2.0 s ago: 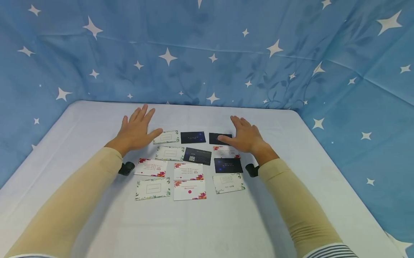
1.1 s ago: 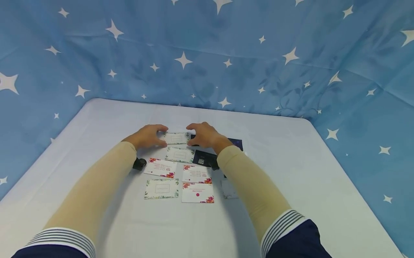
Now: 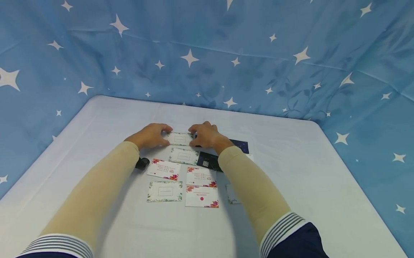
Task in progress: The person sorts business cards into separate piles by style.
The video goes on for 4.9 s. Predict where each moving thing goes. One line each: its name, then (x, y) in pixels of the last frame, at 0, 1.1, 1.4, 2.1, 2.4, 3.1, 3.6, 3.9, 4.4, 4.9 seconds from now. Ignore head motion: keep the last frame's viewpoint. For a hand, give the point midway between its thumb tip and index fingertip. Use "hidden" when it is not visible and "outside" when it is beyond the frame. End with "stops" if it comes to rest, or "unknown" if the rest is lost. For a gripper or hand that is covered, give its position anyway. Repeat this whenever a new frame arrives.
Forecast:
white card with green leaf border: (180, 139) (167, 126) (166, 126) (168, 125) (168, 125) (168, 125) (168, 125) (168, 125) hidden hidden
white card with green leaf border: (184, 156) (184, 156) (184, 156) (184, 156) (184, 156) (183, 157) (183, 156) (178, 144) (170, 127) (166, 124)
left hand: (173, 136) (160, 123) (160, 123) (171, 135) (178, 153) (178, 155) (177, 152) (171, 141) (164, 125) (162, 121)
right hand: (192, 136) (179, 124) (179, 124) (185, 136) (190, 153) (192, 159) (193, 156) (190, 144) (182, 128) (179, 124)

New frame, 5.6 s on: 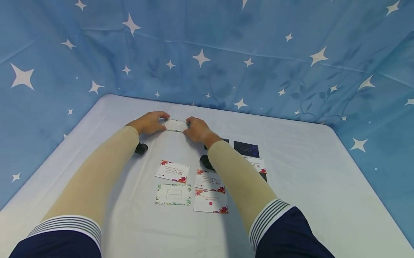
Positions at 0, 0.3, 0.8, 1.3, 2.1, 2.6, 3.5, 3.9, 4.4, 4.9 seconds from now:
left hand: (170, 123) (170, 123) (175, 124) (170, 154) (169, 195) (168, 197) (167, 201) (167, 200) (168, 199) (168, 192)
right hand: (188, 125) (188, 125) (189, 127) (187, 165) (184, 195) (185, 195) (183, 201) (185, 201) (187, 196) (186, 192)

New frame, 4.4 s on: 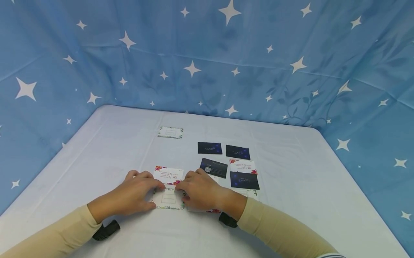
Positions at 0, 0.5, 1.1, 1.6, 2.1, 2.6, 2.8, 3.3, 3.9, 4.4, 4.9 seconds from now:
white card with green leaf border: (168, 199) (168, 192) (169, 183) (172, 161) (171, 133) stops
left hand: (162, 199) (162, 193) (162, 182) (164, 160) (166, 132) (167, 128) (167, 129) (165, 129) (166, 130) (173, 127) (194, 136)
right hand: (181, 196) (180, 193) (181, 185) (184, 162) (181, 134) (181, 130) (181, 132) (181, 132) (182, 132) (187, 129) (210, 140)

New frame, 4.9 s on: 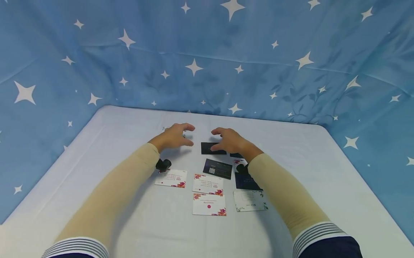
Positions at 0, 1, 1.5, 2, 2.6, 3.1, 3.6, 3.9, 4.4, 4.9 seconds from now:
dark navy business card: (212, 148) (212, 145) (203, 135) stops
dark business card with QR code: (217, 168) (217, 168) (217, 168) (217, 168) (217, 168) (217, 168) (217, 168) (219, 168) (216, 162) (208, 143)
left hand: (196, 136) (207, 144) (197, 133) (194, 133) (195, 133) (207, 148) (214, 167) (214, 167) (212, 160) (203, 142)
right hand: (213, 140) (221, 145) (212, 134) (209, 134) (208, 134) (214, 143) (227, 168) (229, 172) (227, 163) (218, 144)

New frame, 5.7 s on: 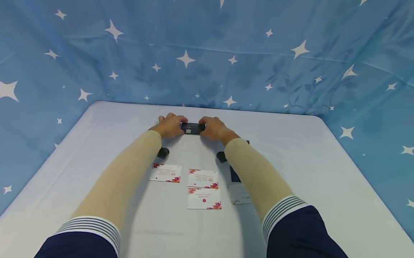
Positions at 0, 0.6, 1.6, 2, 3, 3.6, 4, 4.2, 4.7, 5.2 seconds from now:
dark navy business card: (238, 145) (238, 145) (238, 145) (238, 145) (239, 144) (237, 142) (221, 134) (210, 130) (195, 129) (194, 129)
left hand: (189, 128) (188, 127) (215, 133) (230, 141) (234, 142) (232, 140) (215, 133) (206, 129) (192, 128) (190, 127)
right hand: (203, 128) (204, 129) (226, 136) (246, 143) (249, 143) (245, 142) (229, 133) (219, 129) (205, 128) (203, 128)

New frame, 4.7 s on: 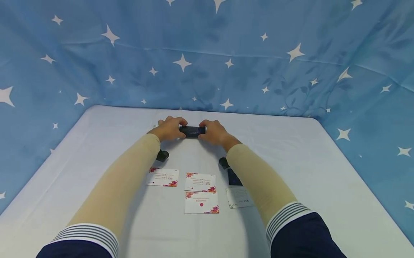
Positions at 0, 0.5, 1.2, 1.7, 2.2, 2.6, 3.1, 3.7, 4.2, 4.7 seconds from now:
dark navy business card: (235, 178) (235, 178) (235, 178) (235, 178) (235, 178) (251, 182) (249, 181) (238, 166) (198, 135) (190, 132)
left hand: (189, 131) (187, 130) (195, 129) (222, 147) (237, 169) (238, 174) (238, 176) (228, 160) (194, 134) (185, 130)
right hand: (202, 131) (200, 131) (205, 125) (233, 140) (252, 171) (257, 178) (257, 176) (247, 162) (212, 135) (202, 131)

